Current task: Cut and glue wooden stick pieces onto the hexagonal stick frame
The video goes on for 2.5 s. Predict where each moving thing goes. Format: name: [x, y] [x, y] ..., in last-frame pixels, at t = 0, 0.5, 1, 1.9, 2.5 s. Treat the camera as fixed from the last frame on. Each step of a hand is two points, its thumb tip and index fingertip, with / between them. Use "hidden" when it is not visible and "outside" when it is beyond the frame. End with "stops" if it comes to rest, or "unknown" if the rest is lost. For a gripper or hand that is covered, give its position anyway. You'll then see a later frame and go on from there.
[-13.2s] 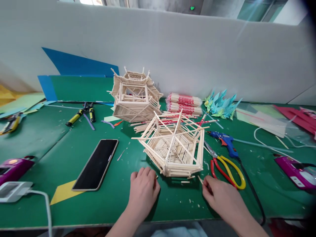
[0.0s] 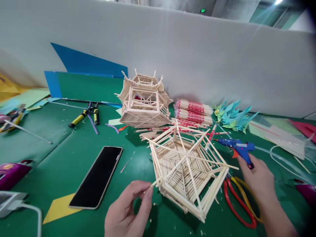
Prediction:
short wooden stick piece: [155, 183] [154, 183] [160, 185] [163, 183] [163, 183]
blue hot glue gun: [240, 147] [237, 150] [229, 154] stops
left hand: [151, 190]/[152, 190] [150, 191]/[151, 190] [154, 194]/[157, 196] [157, 188]/[160, 199] [156, 189]/[162, 189]

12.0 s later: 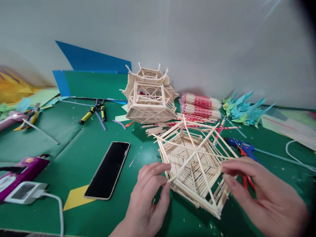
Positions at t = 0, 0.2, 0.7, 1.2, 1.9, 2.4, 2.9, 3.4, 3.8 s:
left hand: [163, 184]/[170, 188] [163, 186]/[171, 191] [165, 186]/[173, 190] [163, 187]/[172, 189] [165, 186]/[171, 187] [165, 184]/[173, 188] [167, 183]/[177, 186] [166, 186]/[171, 180] [168, 182]/[175, 181]
right hand: [227, 179]/[223, 168] [190, 170]/[184, 168] [178, 170]/[178, 176] [179, 171]/[179, 177] [184, 165]/[181, 172] [181, 171]/[180, 176] [179, 169]/[178, 175] [181, 170]/[180, 176] [183, 166]/[180, 172]

